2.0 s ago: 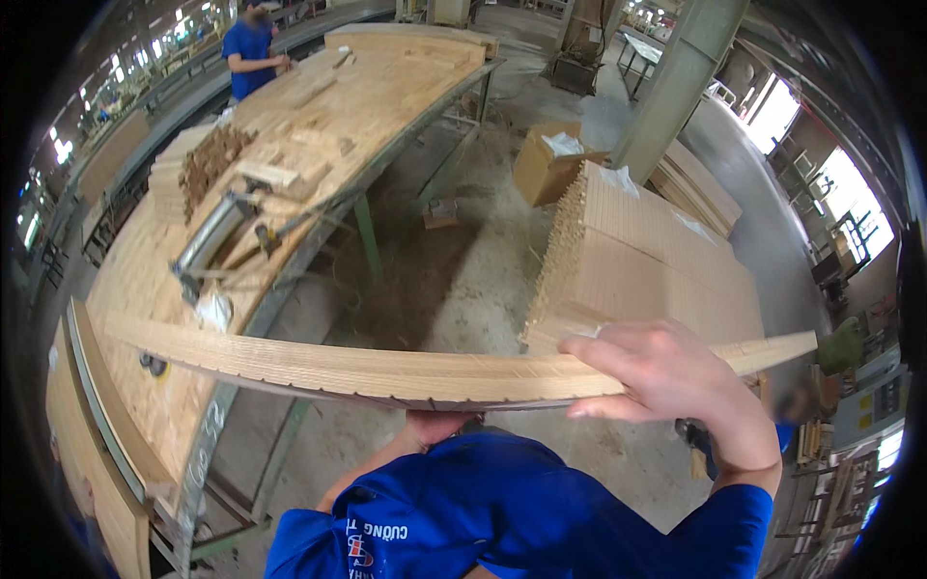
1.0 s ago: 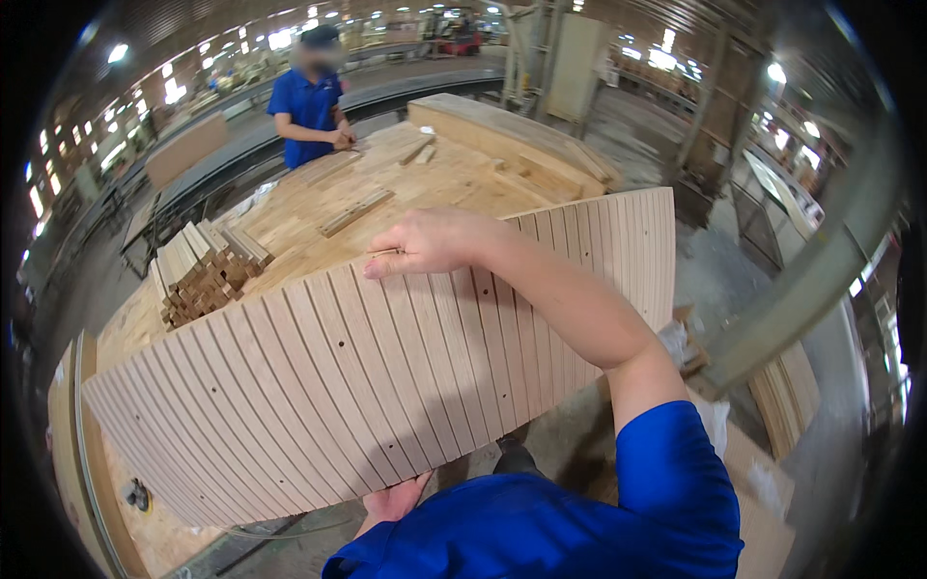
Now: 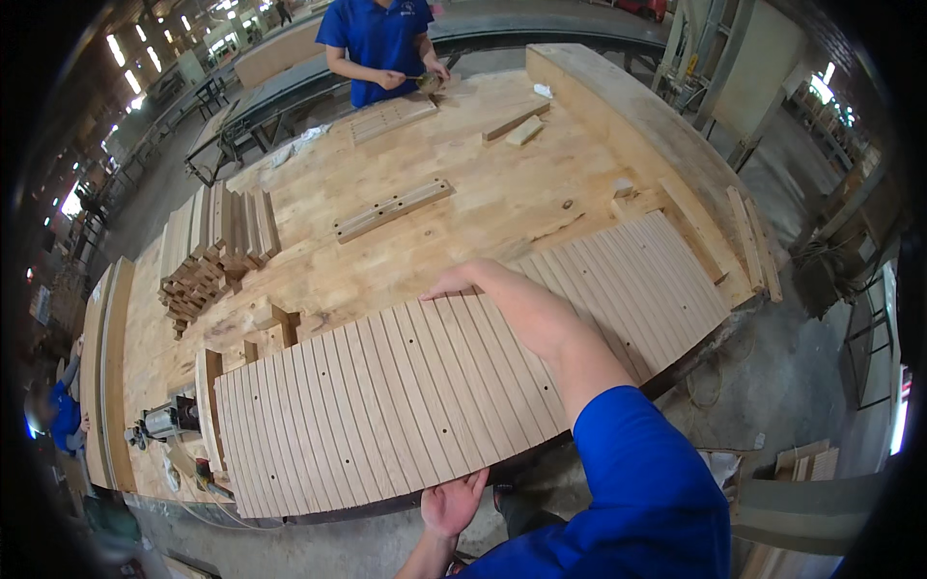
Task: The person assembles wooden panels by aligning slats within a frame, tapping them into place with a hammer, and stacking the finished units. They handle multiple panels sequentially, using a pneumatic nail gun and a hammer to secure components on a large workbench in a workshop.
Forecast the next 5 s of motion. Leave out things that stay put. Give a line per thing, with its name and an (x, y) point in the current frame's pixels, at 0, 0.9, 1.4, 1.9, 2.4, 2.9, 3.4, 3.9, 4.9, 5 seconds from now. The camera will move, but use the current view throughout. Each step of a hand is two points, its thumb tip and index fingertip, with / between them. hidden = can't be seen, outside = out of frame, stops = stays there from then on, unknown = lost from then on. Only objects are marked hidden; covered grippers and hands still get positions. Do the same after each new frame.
grooved curved wooden panel: (456, 379) (433, 352) (470, 336) (485, 312) (490, 316) (489, 318) (497, 318) (514, 314) (506, 305) (503, 305)
wooden end rail with holes: (744, 239) (744, 239) (744, 239) (744, 239) (741, 231) (688, 242) (678, 235) (674, 234) stops
left hand: (430, 467)/(455, 445) (404, 424)/(422, 409) (397, 420)/(414, 408) (375, 426)/(391, 407) (385, 430)/(389, 407) (390, 424)/(391, 405) (394, 418)/(397, 398) (410, 415)/(413, 395) (397, 409)/(402, 393) (393, 410)/(399, 393)
right hand: (419, 301)/(428, 300) (613, 403)/(612, 394) (563, 370)/(561, 367) (735, 302)/(714, 292) (723, 276)/(716, 272) (692, 289)/(690, 287) (689, 281)/(689, 286) stops

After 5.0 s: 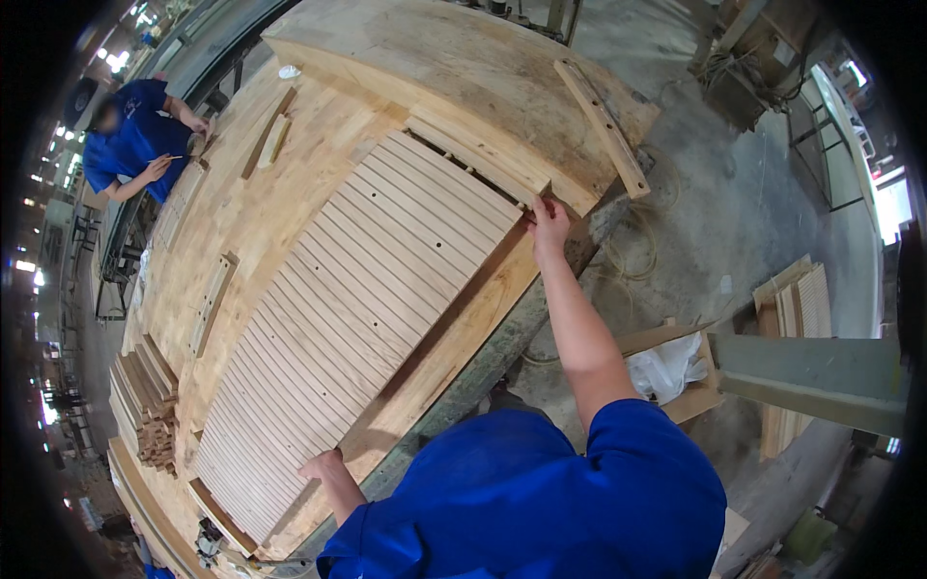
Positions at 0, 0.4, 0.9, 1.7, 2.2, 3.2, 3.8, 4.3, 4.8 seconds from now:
grooved curved wooden panel: (345, 307) (346, 304) (349, 297) (345, 298) (342, 298) (347, 296) (347, 296) (245, 433) (240, 437)
wooden end rail with holes: (472, 161) (469, 158) (471, 155) (476, 153) (471, 156) (449, 170) stops
wooden end rail with holes: (604, 127) (604, 127) (604, 127) (604, 127) (604, 127) (571, 136) (294, 487) (219, 546) (219, 527)
left hand: (292, 456)/(295, 435) (300, 449)/(304, 439) (297, 444)/(308, 438) (292, 453)/(291, 428) (291, 451)/(290, 427) (357, 402)/(379, 399) (296, 513)/(319, 508) (254, 555)/(248, 542) (247, 536)/(247, 528)
right hand: (535, 195)/(538, 199) (531, 192)/(537, 200) (565, 195)/(558, 206) (528, 184)/(535, 194) (527, 185)/(533, 194) (630, 188)/(632, 180) (296, 367)/(281, 349) (266, 447)/(262, 442) (266, 450)/(264, 447)

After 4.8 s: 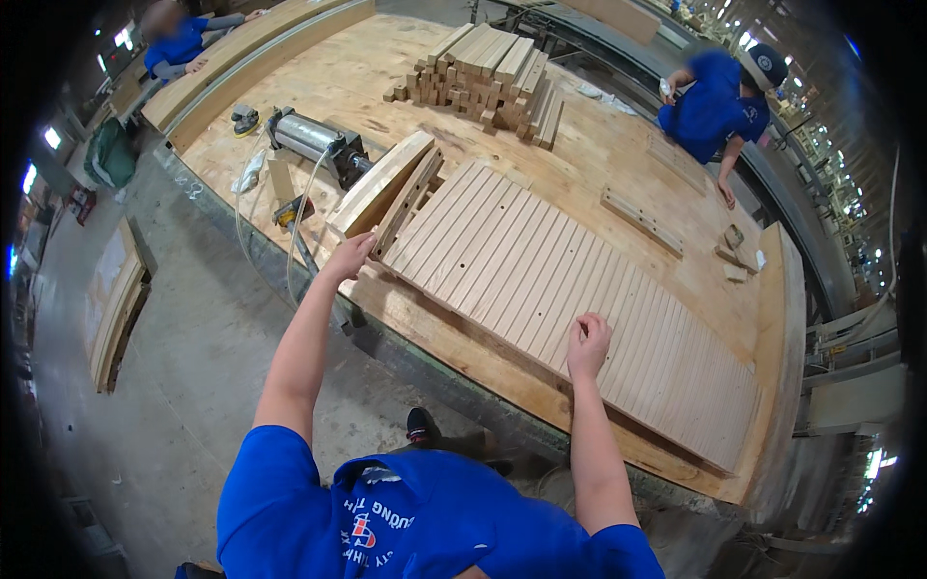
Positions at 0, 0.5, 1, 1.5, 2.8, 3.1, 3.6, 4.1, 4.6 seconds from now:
grooved curved wooden panel: (587, 289) (588, 294) (584, 298) (596, 309) (581, 300) (578, 299) (588, 306) stops
wooden end rail with holes: (406, 201) (414, 209) (418, 206) (437, 206) (422, 203) stops
left hand: (372, 237)/(372, 232) (387, 253)/(380, 238) (390, 252)/(382, 234) (451, 247)/(437, 221) (556, 307)/(553, 295) stops
right hand: (577, 323)/(579, 320) (583, 327)/(584, 325) (581, 328)/(584, 327) (590, 328)/(594, 326) (417, 250)/(398, 239) (472, 254)/(454, 246) (498, 247)/(493, 243) (668, 375)/(681, 374) (665, 388)/(681, 388)

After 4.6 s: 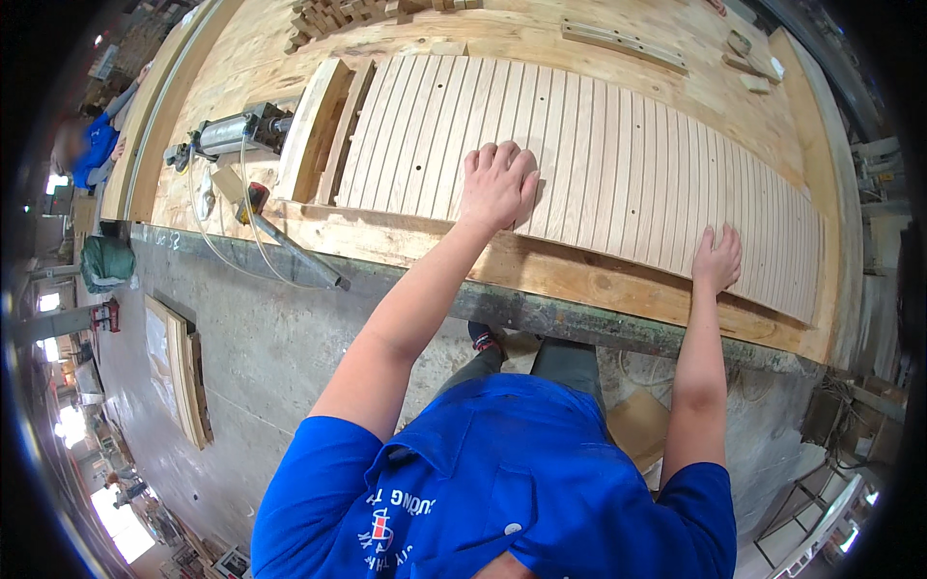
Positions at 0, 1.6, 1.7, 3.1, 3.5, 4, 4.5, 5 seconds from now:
grooved curved wooden panel: (579, 156) (576, 151) (580, 151) (626, 178) (636, 176) (633, 183) (578, 164) (558, 176)
left hand: (536, 175)/(528, 155) (582, 230)/(593, 213) (591, 236)/(601, 221) (529, 210)/(533, 189) (547, 208)/(549, 180) (559, 211)/(563, 186) (563, 216)/(563, 189) (563, 219)/(564, 194)
right hand: (709, 228)/(728, 224) (702, 176)/(675, 147) (686, 165)/(660, 134) (746, 213)/(739, 210) (739, 233)/(751, 232) (751, 243)/(760, 242) (740, 247)/(751, 242) (739, 247)/(747, 241)

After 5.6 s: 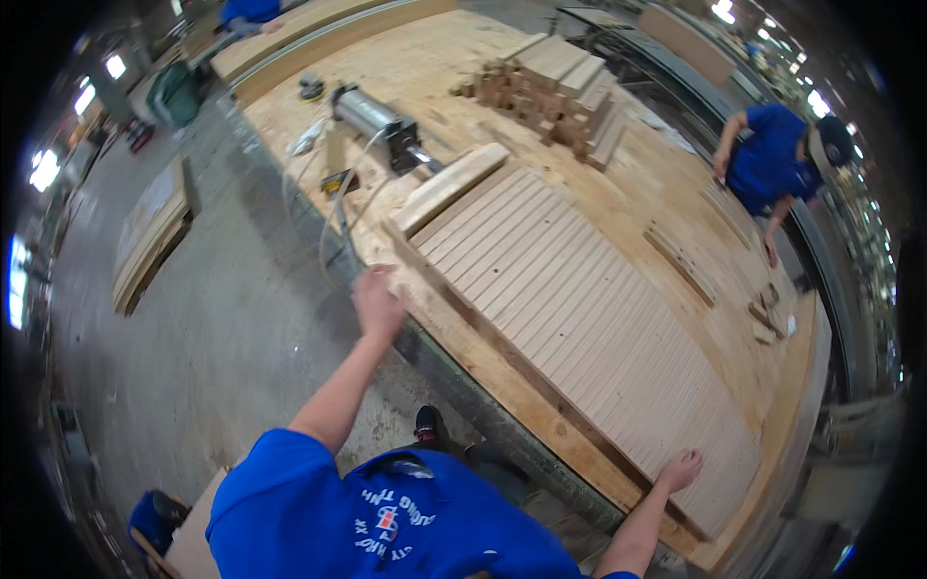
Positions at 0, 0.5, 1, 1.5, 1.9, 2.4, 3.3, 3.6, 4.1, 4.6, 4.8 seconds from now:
grooved curved wooden panel: (594, 326) (634, 364) (637, 371) (615, 340) stops
red and yellow mallet: (342, 208) (342, 208) (342, 217) (341, 225) (352, 276) (403, 257) (464, 71) (493, 141) (522, 130) (442, 179) (406, 204)
left hand: (403, 288)/(393, 268) (391, 268)/(374, 269) (437, 244)/(436, 256) (345, 269)/(339, 278) (369, 384)/(365, 382) (385, 346)/(406, 368) (327, 263)/(338, 287) stops
right hand: (689, 449)/(696, 451) (690, 450)/(699, 450) (689, 448)/(695, 448) (665, 387)/(672, 383) (415, 352)/(413, 338) (398, 308)/(399, 308) (468, 62)/(455, 60) (506, 127)/(492, 131) (526, 131)/(526, 127) (362, 78)/(358, 79) (417, 183)/(407, 184)

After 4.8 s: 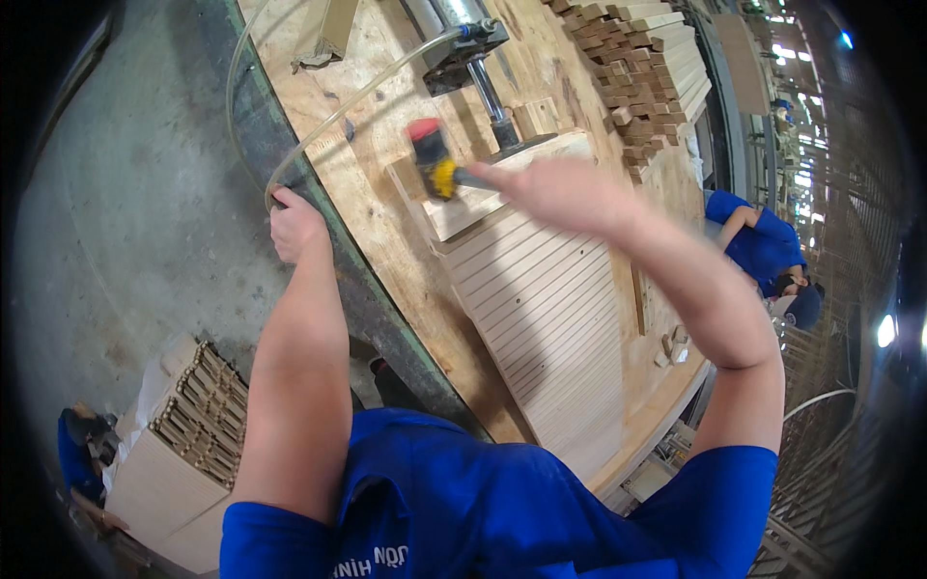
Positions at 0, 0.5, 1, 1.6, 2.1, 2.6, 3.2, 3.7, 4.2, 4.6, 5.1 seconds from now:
red and yellow mallet: (452, 174) (396, 183) (419, 178) (616, 413) (575, 504) (589, 506) (609, 489) (614, 442) (407, 331) (404, 196) (508, 356)
left hand: (277, 187)/(286, 209) (274, 187)/(287, 207) (276, 185)/(288, 207) (278, 177)/(264, 177) (349, 266)/(352, 258) (444, 280)/(435, 278) (352, 267)/(364, 270) (505, 456)/(510, 423) (372, 326)/(358, 306) (369, 210)/(354, 192) (527, 387)/(540, 386)
right hand: (510, 190)/(482, 162) (489, 199)/(458, 168) (494, 196)/(460, 165) (576, 432)/(564, 438) (556, 501)/(542, 496) (572, 500)/(559, 498) (598, 488)/(586, 483) (562, 410)/(561, 416) (469, 394)/(459, 396) (457, 415)/(451, 416) (498, 439)/(492, 439)

